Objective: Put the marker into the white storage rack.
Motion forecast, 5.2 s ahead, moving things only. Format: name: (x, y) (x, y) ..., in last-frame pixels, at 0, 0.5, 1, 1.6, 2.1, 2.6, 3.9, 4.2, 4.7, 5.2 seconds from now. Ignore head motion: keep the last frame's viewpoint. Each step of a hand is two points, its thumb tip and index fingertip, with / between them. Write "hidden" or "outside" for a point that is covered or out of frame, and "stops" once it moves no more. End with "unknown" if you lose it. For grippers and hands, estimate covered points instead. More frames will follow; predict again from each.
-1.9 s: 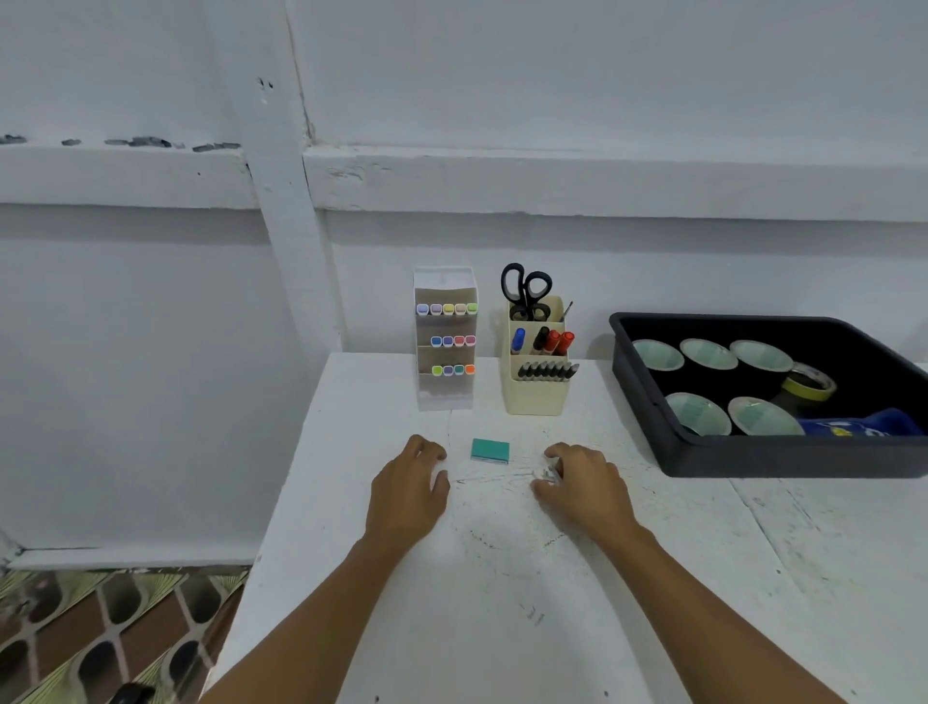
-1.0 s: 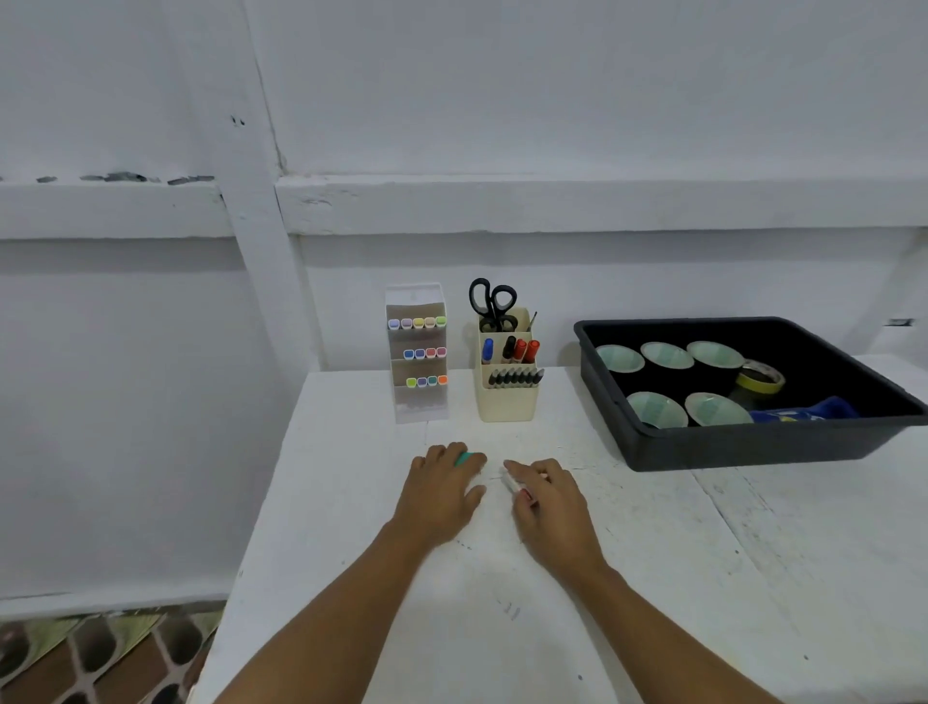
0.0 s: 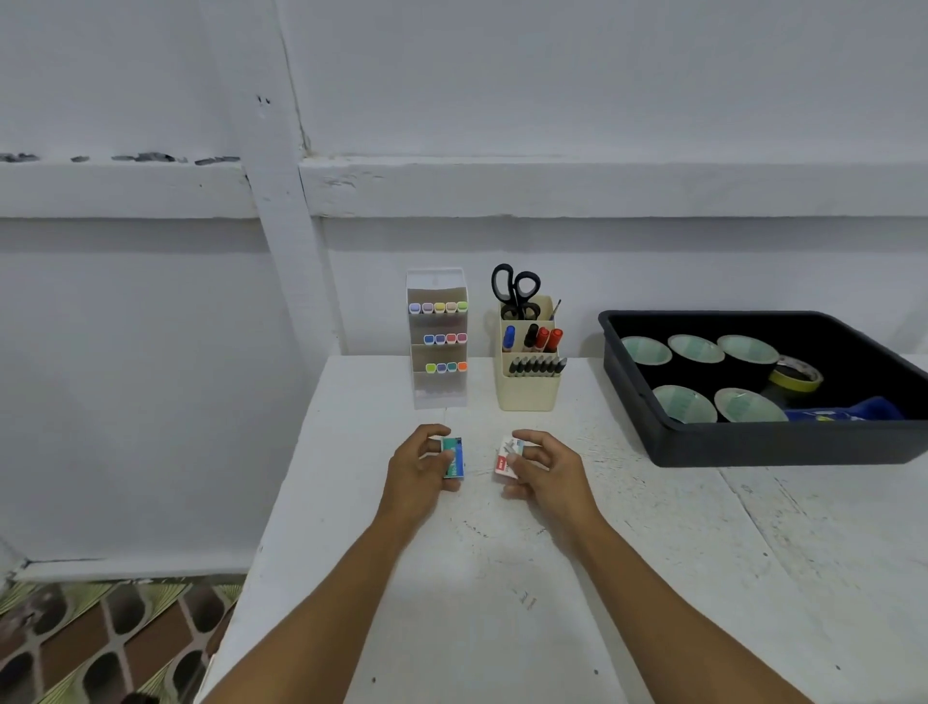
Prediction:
small teal and blue box: (452, 457) (451, 457) (452, 460) (437, 442) (426, 425) (419, 431) (425, 381) stops
small white and red box: (509, 457) (501, 460) (500, 457) (489, 438) (479, 435) (479, 437) (478, 438) (476, 434) (477, 435) (451, 423)
left hand: (447, 446)/(449, 432) (463, 467)/(444, 420) (467, 473)/(454, 430) (441, 447)/(439, 433) (425, 429)/(419, 419) (412, 430)/(415, 429) (439, 409)/(430, 375) (437, 411)/(426, 378) (472, 452)/(475, 422) (453, 428)/(446, 403)
right hand: (510, 456)/(511, 433) (496, 477)/(508, 429) (487, 479)/(499, 430) (489, 446)/(488, 430) (482, 439)/(489, 414) (481, 434)/(488, 417) (474, 450)/(481, 422) (472, 447)/(481, 416) (497, 451)/(497, 427) (505, 448)/(500, 433)

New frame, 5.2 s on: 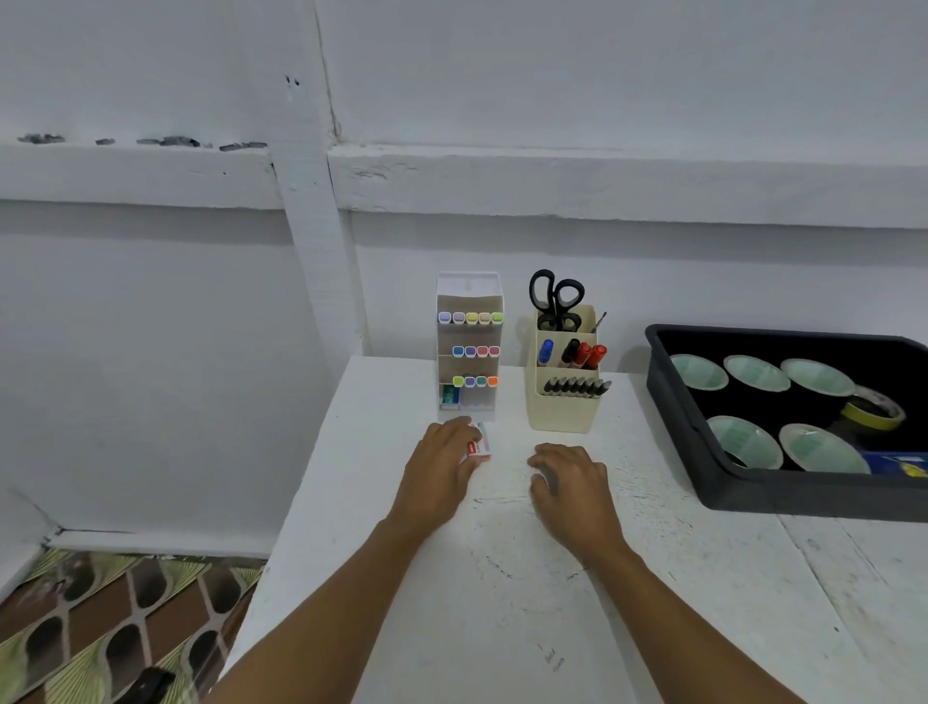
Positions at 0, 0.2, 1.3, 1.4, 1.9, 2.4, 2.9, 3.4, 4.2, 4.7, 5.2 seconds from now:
small teal and blue box: (450, 395) (450, 395) (450, 395) (450, 395) (456, 395) (456, 395) (457, 396) (456, 396) hidden hidden (422, 390)
small white and red box: (477, 443) (479, 418) (486, 402) (486, 403) (469, 401) stops
left hand: (478, 449)/(472, 419) (480, 429)/(474, 400) (478, 427)/(478, 386) (477, 427)/(475, 385) (474, 425)/(462, 384) (469, 426)/(459, 384) (470, 427)/(463, 385) (469, 428)/(462, 386) (485, 405)/(479, 367) (481, 402)/(488, 369) (459, 416)/(449, 387)
right hand: (535, 474)/(529, 456) (536, 473)/(528, 458) (536, 469)/(530, 459) (536, 469)/(530, 459) (536, 470)/(529, 458) (535, 469)/(529, 459) (536, 469)/(530, 458) (536, 469)/(529, 458) (534, 469)/(528, 459) (534, 469)/(529, 458) (506, 463)/(504, 432)

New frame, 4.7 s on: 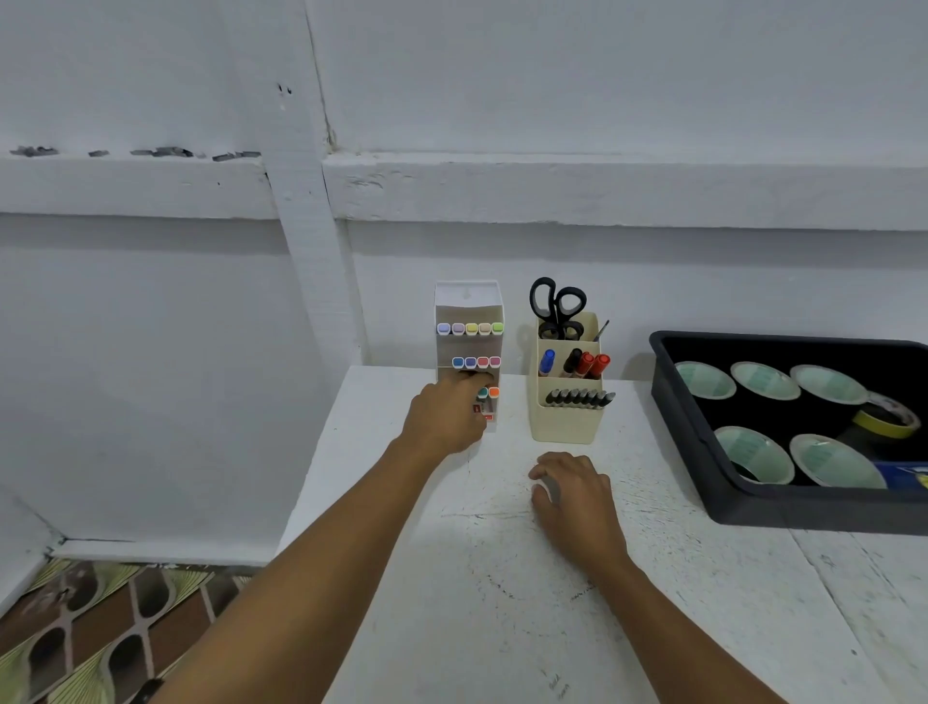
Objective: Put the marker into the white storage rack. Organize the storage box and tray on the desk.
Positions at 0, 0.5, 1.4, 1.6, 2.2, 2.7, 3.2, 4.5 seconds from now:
beige desk organizer: (567, 385) (567, 385) (567, 385) (567, 385) (567, 385) (567, 385) (567, 385) (523, 389)
left hand: (481, 413)/(488, 379) (458, 429)/(448, 399) (426, 417)/(415, 394) (418, 417)/(407, 398) (420, 419)/(406, 399) (422, 439)/(390, 410) (518, 460)/(502, 426) (498, 438)/(484, 417)
right hand: (537, 482)/(531, 471) (507, 477)/(505, 444) (453, 420)/(473, 396) (451, 418)/(467, 398) (449, 419)/(467, 398) (460, 446)/(476, 412) (592, 465)/(601, 453) (533, 441)/(551, 413)

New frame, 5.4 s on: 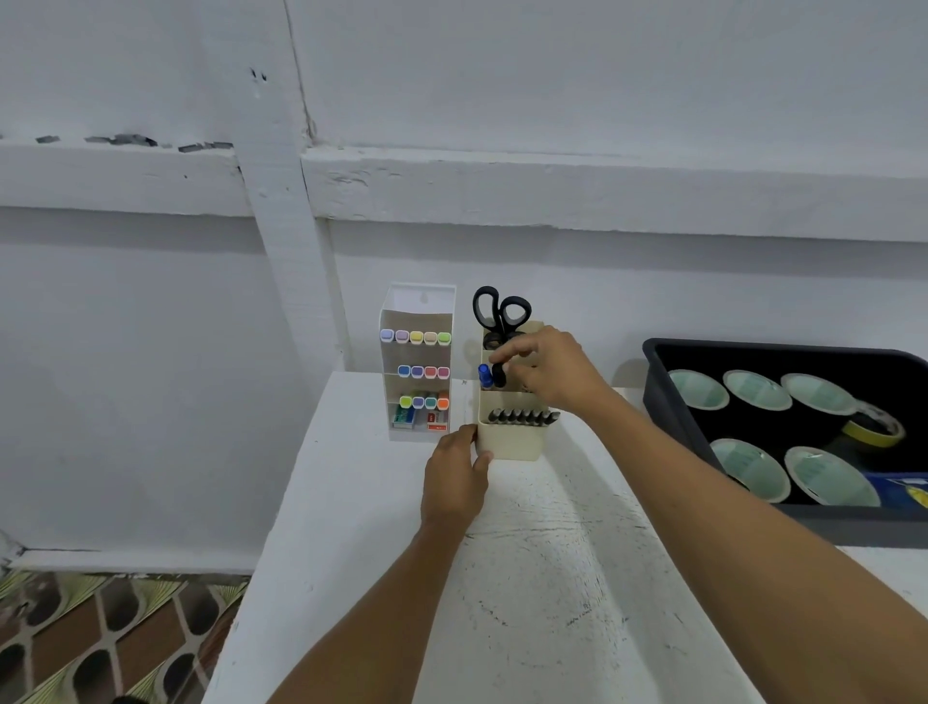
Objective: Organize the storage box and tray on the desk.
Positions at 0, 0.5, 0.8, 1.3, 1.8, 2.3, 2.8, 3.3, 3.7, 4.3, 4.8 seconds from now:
black plastic tray: (812, 440) (812, 440) (812, 440) (812, 440) (812, 440) (812, 440) (812, 440) (812, 440) (812, 440) (812, 440) (764, 428)
left hand: (487, 448)/(473, 425) (488, 449)/(473, 425) (488, 449)/(473, 422) (487, 447)/(469, 417) (487, 450)/(470, 420) (487, 449)/(469, 420) (487, 450)/(469, 420) (493, 452)/(472, 420) (494, 472)/(462, 434) (640, 497)/(640, 470) (740, 504)/(732, 502)
right hand: (507, 363)/(489, 360) (536, 368)/(523, 357) (581, 368)/(560, 351) (523, 458)/(539, 424) (530, 457)/(542, 429) (527, 457)/(543, 430) (518, 459)/(550, 404) (527, 454)/(535, 426) (534, 463)/(564, 427) (816, 506)/(796, 489) outside/(909, 527)

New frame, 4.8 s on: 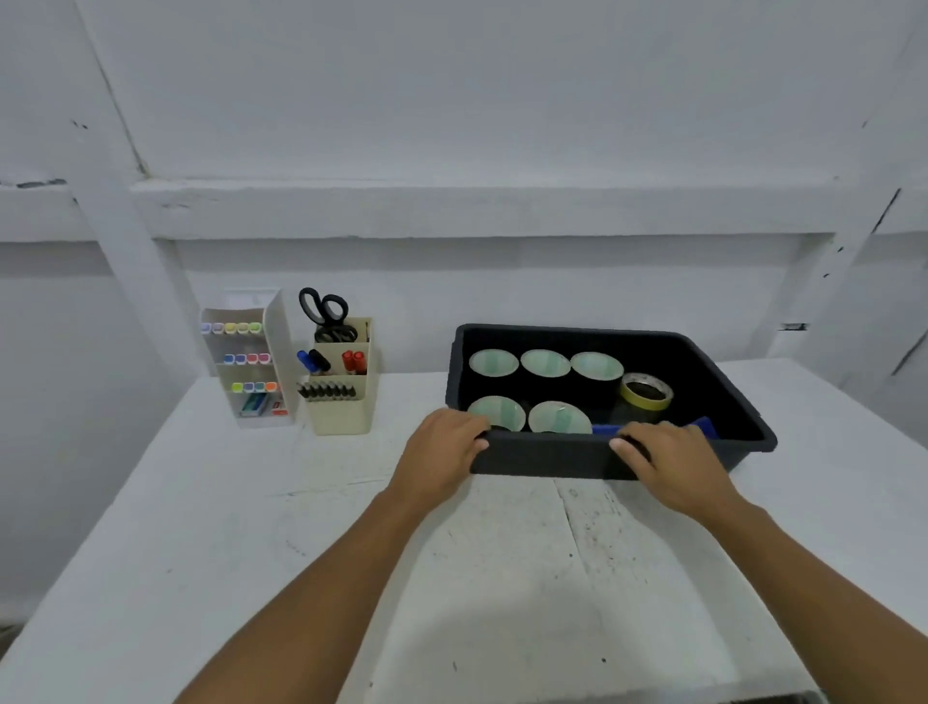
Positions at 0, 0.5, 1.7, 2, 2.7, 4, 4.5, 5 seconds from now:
black plastic tray: (597, 399) (563, 446) (489, 435) (488, 434) (491, 433) (474, 435) (447, 434) (467, 444)
left hand: (485, 435)/(485, 436) (467, 433)/(456, 441) (385, 451)/(400, 433) (385, 447)/(396, 430) (382, 445)/(390, 429) (357, 462)/(352, 434) (293, 543)/(299, 506) (287, 592)/(297, 543)
right hand: (615, 436)/(614, 440) (486, 457)/(514, 486) (594, 436)/(583, 413) (595, 433)/(586, 409) (595, 431)/(581, 408) (485, 435)/(488, 414) (374, 491)/(406, 513) (425, 535)/(450, 528)

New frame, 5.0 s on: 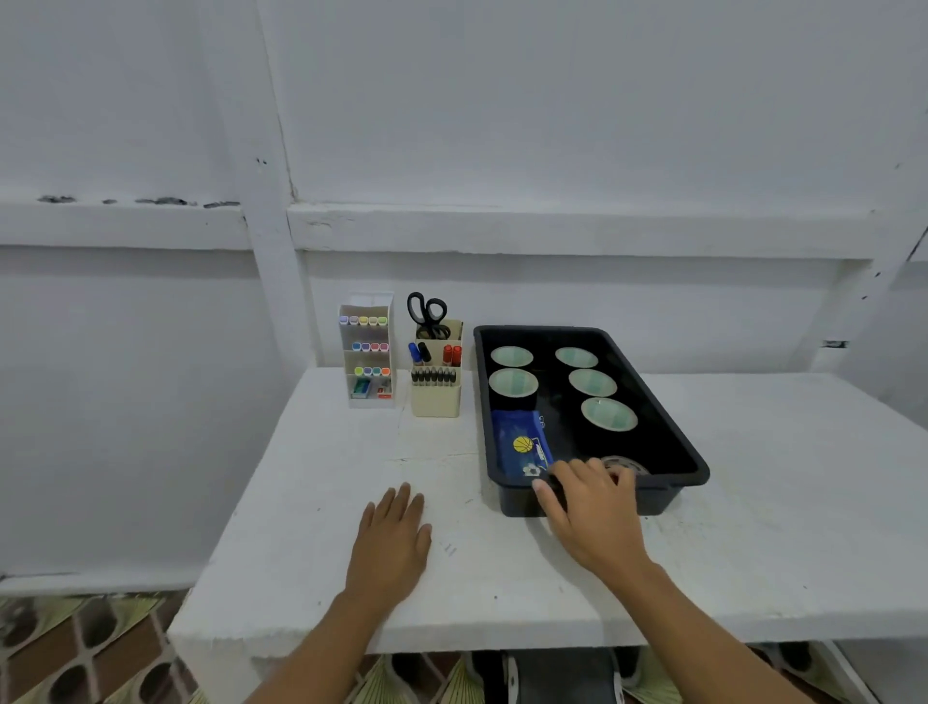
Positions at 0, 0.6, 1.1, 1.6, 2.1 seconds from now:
left hand: (428, 523)/(418, 495) (516, 482)/(511, 473) stops
right hand: (540, 481)/(552, 482) (608, 473)/(608, 485) (570, 451)/(572, 454) (534, 470)/(535, 451) (584, 433)/(576, 423)

